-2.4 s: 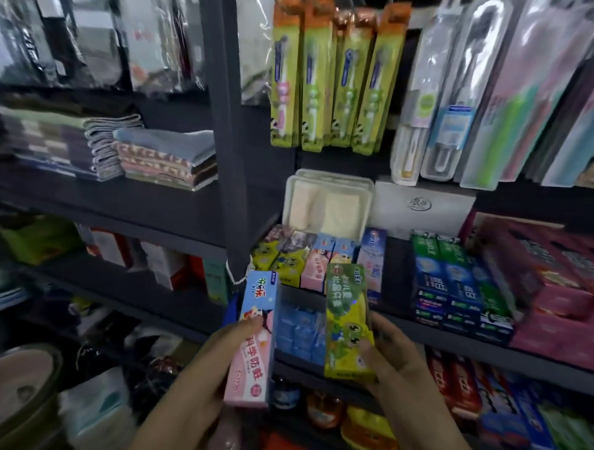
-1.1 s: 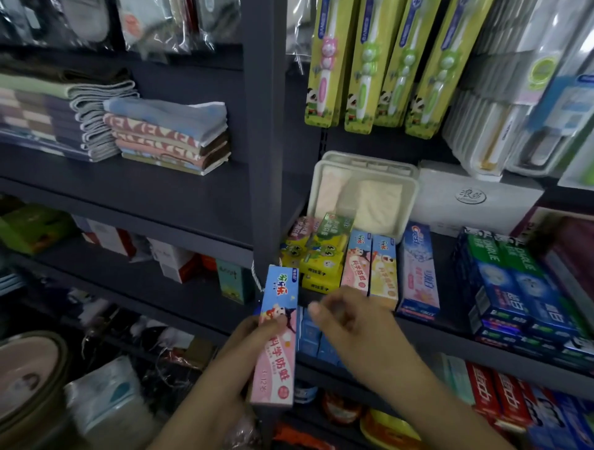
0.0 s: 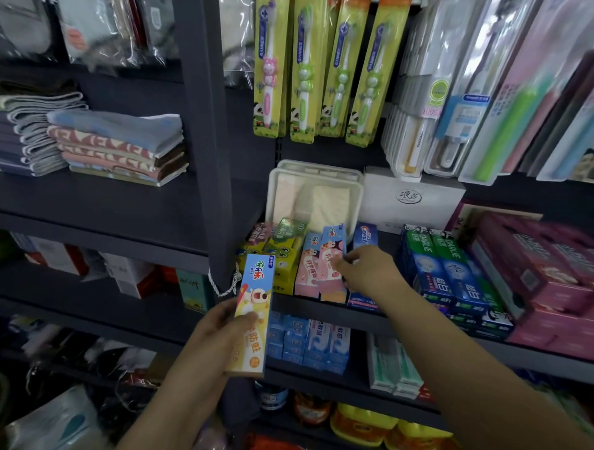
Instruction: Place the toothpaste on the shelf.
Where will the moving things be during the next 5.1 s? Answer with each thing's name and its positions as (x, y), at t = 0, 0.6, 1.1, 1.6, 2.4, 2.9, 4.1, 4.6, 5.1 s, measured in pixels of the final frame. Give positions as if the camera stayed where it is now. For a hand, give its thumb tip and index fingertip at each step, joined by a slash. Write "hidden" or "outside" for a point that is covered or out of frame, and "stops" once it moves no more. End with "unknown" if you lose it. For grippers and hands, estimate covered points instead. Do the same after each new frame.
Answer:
pink and blue children's toothpaste box: (331, 258) (324, 252) (312, 256) (312, 256) (312, 256) hidden hidden hidden hidden
yellow and blue children's toothpaste box: (251, 314) (250, 321) (267, 299) (343, 249) (341, 261) hidden hidden hidden hidden
left hand: (257, 315)/(255, 300) (255, 321)/(254, 306) (269, 300)/(266, 280) (295, 278)/(302, 270) (318, 347)/(326, 350) outside outside outside outside
right hand: (335, 257)/(342, 271) (317, 273)/(318, 258) (301, 283)/(303, 276) (349, 267)/(350, 268) (411, 365)/(414, 348) outside outside outside outside

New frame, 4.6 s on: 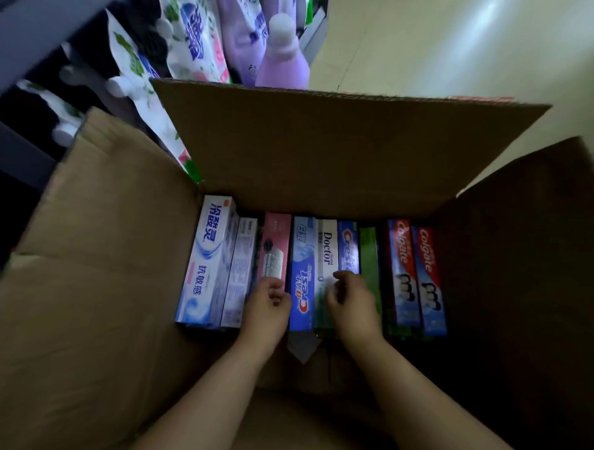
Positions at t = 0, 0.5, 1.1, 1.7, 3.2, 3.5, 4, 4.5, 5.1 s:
white and blue sensitive toothpaste box: (206, 260) (206, 260) (209, 251) (243, 271) (321, 261) (324, 271) stops
white and blue sensitive toothpaste box: hidden hidden hidden hidden (344, 254) (350, 274) stops
white and blue sensitive toothpaste box: (239, 272) (239, 272) (239, 272) (239, 272) (239, 272) (239, 272) (234, 271) (233, 267) (234, 261)
left hand: (286, 293)/(287, 284) (267, 297)/(270, 285) (191, 314)/(190, 301) (222, 299)/(212, 287) (235, 321)/(237, 313) (219, 325)/(222, 318) (200, 342)/(203, 330) (183, 350)/(192, 344) (167, 356)/(178, 347)
right hand: (329, 283)/(333, 270) (327, 302)/(337, 279) (193, 289)/(218, 280) (231, 311)/(235, 302) (309, 289)/(361, 259) (243, 308)/(246, 267) (224, 305)/(243, 272) (215, 303)/(237, 293) (199, 307)/(238, 290)

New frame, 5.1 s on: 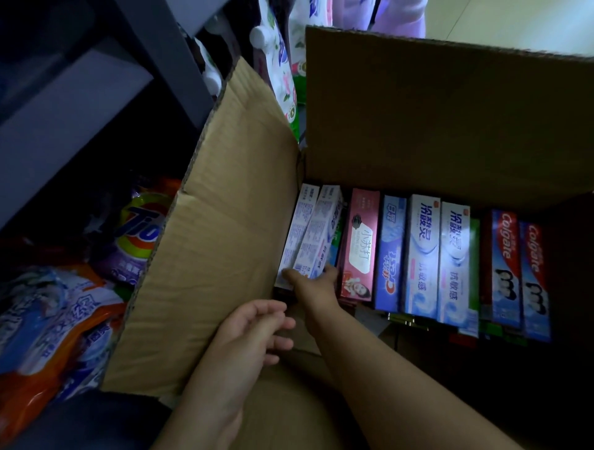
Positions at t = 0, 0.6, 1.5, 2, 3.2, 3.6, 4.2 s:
white and blue sensitive toothpaste box: (454, 264) (454, 264) (458, 252) (460, 246) hidden hidden hidden
white and blue sensitive toothpaste box: (318, 233) (352, 221) (414, 308) (413, 292) hidden hidden hidden
white and blue sensitive toothpaste box: (297, 235) (318, 237) (319, 303) (323, 296) hidden hidden hidden
left hand: (279, 311)/(290, 305) (292, 296)/(294, 294) (348, 282)/(346, 273) (351, 271)/(348, 260) unknown
right hand: (284, 271)/(317, 262) (305, 283)/(320, 262) (391, 283)/(464, 251) (417, 284)/(461, 237) unknown

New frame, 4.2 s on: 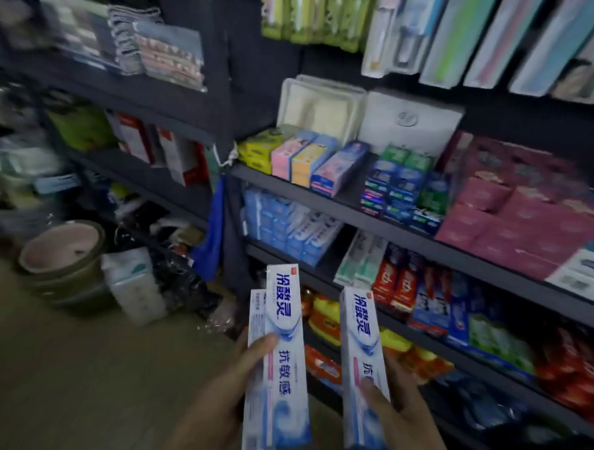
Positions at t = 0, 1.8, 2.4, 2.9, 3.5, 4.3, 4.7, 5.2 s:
white and blue sensitive toothpaste box: (286, 357) (230, 245) (248, 242) (295, 239) (311, 234) (302, 220) stops
white and blue sensitive toothpaste box: (364, 369) (299, 229) (301, 221) hidden hidden hidden hidden hidden
white and blue sensitive toothpaste box: hidden (217, 266) (236, 264) (251, 261) (245, 259) (258, 267) (258, 263) (295, 241)
white and blue sensitive toothpaste box: (255, 371) (210, 265) (229, 262) (231, 265) (225, 263) (237, 271) (237, 269) (229, 260)
left hand: (287, 340)/(282, 333) (230, 243)/(240, 259) (247, 247)/(256, 246) (251, 260)/(255, 251) (245, 256)/(252, 251) (259, 264)/(264, 261) (255, 260)/(262, 256) (247, 250)/(252, 250)
right hand: (360, 377)/(373, 346) (314, 224)/(318, 234) (242, 256)/(252, 254) (302, 253)/(312, 248) (320, 233)/(329, 232) (251, 275)/(254, 272) (247, 269)/(267, 260) (292, 250)/(303, 236)

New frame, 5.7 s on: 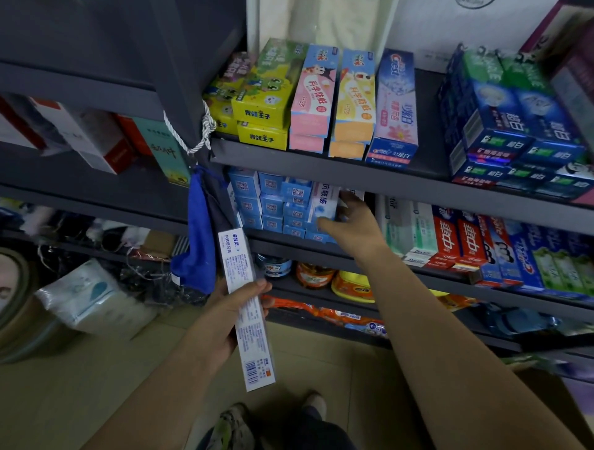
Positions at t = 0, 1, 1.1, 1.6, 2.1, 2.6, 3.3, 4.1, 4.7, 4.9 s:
white and blue sensitive toothpaste box: (247, 309) (292, 297) (298, 298) (370, 235) (352, 215) (353, 208) hidden hidden hidden hidden
left hand: (269, 286)/(261, 268) (282, 262)/(300, 266) (286, 264)/(310, 269) (288, 274)/(298, 269) (275, 272)/(285, 268) (274, 283)/(284, 277) (487, 416)/(503, 425) (510, 437)/(518, 441) (470, 421)/(475, 418) (465, 421)/(469, 415)
right hand: (312, 220)/(323, 201) (298, 310)/(293, 319) (301, 323)/(295, 323) (376, 221)/(367, 236) (338, 234)/(365, 199) (363, 225)/(383, 203) outside outside (477, 444)/outside (469, 435)/(489, 436)

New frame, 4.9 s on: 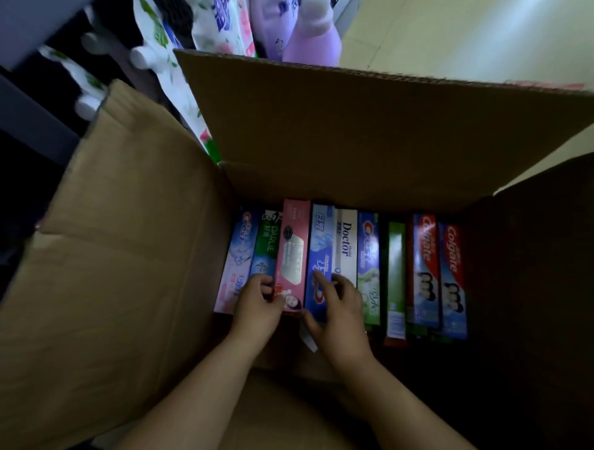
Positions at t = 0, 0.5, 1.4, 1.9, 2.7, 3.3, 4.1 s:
blue Crest toothpaste box: (320, 260) (320, 260) (265, 276) (260, 273) (264, 276) (269, 273) (275, 265)
blue Crest toothpaste box: hidden hidden (318, 263) (318, 263) (316, 280) (315, 298) (313, 276)
left hand: (283, 294)/(277, 280) (286, 296)/(288, 287) (263, 309)/(265, 286) (261, 296)/(262, 281) (266, 296)/(271, 284) (270, 296)/(269, 279) (278, 295)/(280, 271)
right hand: (302, 307)/(315, 266) (301, 311)/(338, 263) (337, 318)/(356, 283) (307, 324)/(312, 278) (323, 321)/(343, 320) (305, 341)/(304, 346) (304, 332)/(298, 311)

